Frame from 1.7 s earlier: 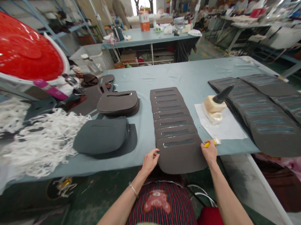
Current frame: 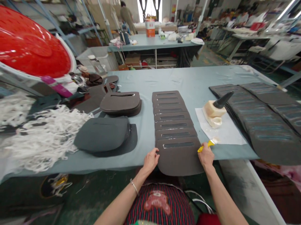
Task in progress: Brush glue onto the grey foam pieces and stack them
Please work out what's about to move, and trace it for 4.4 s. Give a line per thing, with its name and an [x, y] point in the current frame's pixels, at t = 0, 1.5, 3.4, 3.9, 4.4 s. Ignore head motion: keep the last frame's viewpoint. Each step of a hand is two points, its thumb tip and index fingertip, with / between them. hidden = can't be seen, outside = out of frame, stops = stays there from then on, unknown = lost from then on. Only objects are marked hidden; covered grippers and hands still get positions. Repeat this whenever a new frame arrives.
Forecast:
yellow-handled glue brush: [207, 145] [208, 145] [242, 150] [234, 134] [228, 122]
right hand: [202, 149]/[202, 146] [201, 149]/[202, 147] [238, 146]/[235, 146] unknown

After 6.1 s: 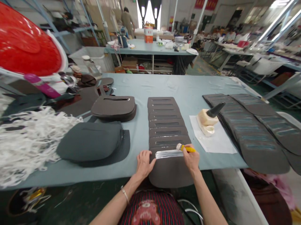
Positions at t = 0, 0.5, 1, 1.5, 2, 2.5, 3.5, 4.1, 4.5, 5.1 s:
yellow-handled glue brush: [185, 148] [190, 141] [161, 145] [188, 143] [184, 145] [193, 146] [169, 155] [196, 159] [196, 151] [170, 131]
left hand: [154, 159]/[153, 155] [155, 155]/[154, 149] [154, 155]/[154, 149] [151, 156]/[152, 151] [153, 162]/[154, 155] [154, 162]/[156, 156] [153, 171]/[154, 164] [154, 171]/[155, 164] [155, 165]/[155, 161] [153, 141]/[154, 138]
right hand: [185, 147]/[185, 148] [187, 140]/[187, 141] [166, 144]/[164, 144] [185, 143]/[185, 143] [180, 145]/[179, 145] [193, 146]/[192, 146] [173, 158]/[171, 157] [192, 158]/[190, 158] [195, 149]/[194, 150] [169, 131]/[169, 132]

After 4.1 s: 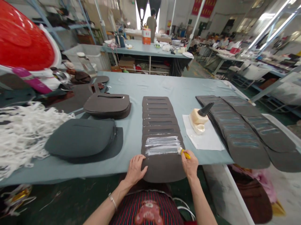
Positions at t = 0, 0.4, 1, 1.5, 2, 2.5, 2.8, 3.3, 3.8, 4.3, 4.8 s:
yellow-handled glue brush: [184, 153] [185, 146] [161, 128] [174, 124] [176, 126] [210, 126] [206, 126] [164, 118] [173, 116] [174, 118] [148, 120]
left hand: [144, 166]/[146, 159] [146, 160]/[146, 156] [145, 138]/[146, 135] [143, 133]/[144, 130] [143, 132]/[144, 129] [137, 130]/[135, 134] [136, 133]/[135, 137] [144, 125]/[144, 122] [144, 125]/[144, 122] [144, 125]/[144, 122] [143, 129]/[145, 127]
right hand: [181, 153]/[180, 152] [184, 145]/[183, 145] [160, 127]/[161, 129] [172, 124]/[173, 125] [175, 125]/[176, 127] [208, 125]/[208, 127] [205, 125]/[205, 126] [165, 118]/[166, 119] [171, 115]/[172, 117] [173, 116]/[173, 118] [149, 119]/[149, 120]

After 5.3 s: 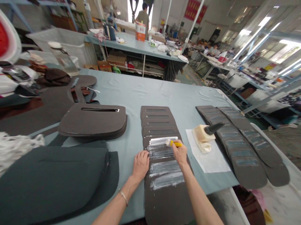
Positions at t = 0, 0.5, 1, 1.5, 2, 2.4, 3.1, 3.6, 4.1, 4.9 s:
yellow-handled glue brush: [174, 144] [182, 144] [166, 158] [188, 158] [170, 156] [160, 156] [189, 152] [161, 140] [187, 138] [193, 146]
left hand: [148, 158]/[150, 154] [146, 158]/[148, 154] [147, 171]/[151, 165] [149, 171]/[152, 166] [148, 165]/[151, 162] [147, 165]/[151, 162] [148, 162]/[150, 160] [147, 151]/[152, 146] [148, 150]/[151, 146] [150, 151]/[152, 146]
right hand: [173, 144]/[172, 144] [182, 144]/[182, 145] [168, 157]/[168, 157] [184, 157]/[183, 158] [170, 158]/[169, 158] [162, 158]/[160, 157] [188, 152]/[187, 152] [162, 139]/[160, 139] [185, 138]/[184, 138] [192, 145]/[190, 145]

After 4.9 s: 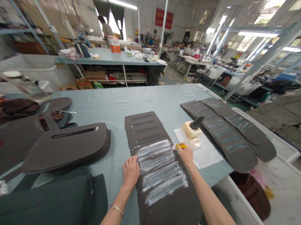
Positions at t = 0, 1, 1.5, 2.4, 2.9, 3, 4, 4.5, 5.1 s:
yellow-handled glue brush: [179, 146] [210, 151] [143, 137] [154, 132] [136, 142] [142, 140] [142, 135] [156, 127] [152, 122]
left hand: [136, 163]/[138, 158] [132, 161]/[128, 160] [129, 147]/[129, 144] [129, 147]/[130, 144] [129, 154]/[132, 150] [129, 155]/[132, 150] [128, 149]/[132, 147] [127, 141]/[129, 140] [125, 138]/[129, 136]
right hand: [178, 146]/[177, 146] [211, 150]/[210, 151] [143, 137]/[143, 137] [152, 132]/[153, 133] [138, 140]/[139, 141] [141, 139]/[142, 140] [141, 135]/[141, 136] [155, 127]/[156, 127] [151, 121]/[152, 122]

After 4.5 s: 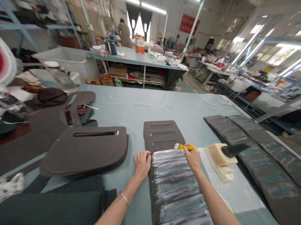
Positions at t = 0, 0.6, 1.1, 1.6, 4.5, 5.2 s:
yellow-handled glue brush: [184, 147] [180, 138] [185, 140] [174, 139] [206, 155] [181, 131]
left hand: [149, 157]/[151, 155] [146, 152]/[151, 149] [147, 151]/[151, 149] [146, 150]/[149, 147] [147, 145]/[147, 145] [147, 138]/[149, 136]
right hand: [185, 146]/[185, 146] [180, 138]/[179, 138] [183, 140]/[182, 140] [176, 140]/[174, 140] [209, 156]/[208, 156] [182, 129]/[181, 130]

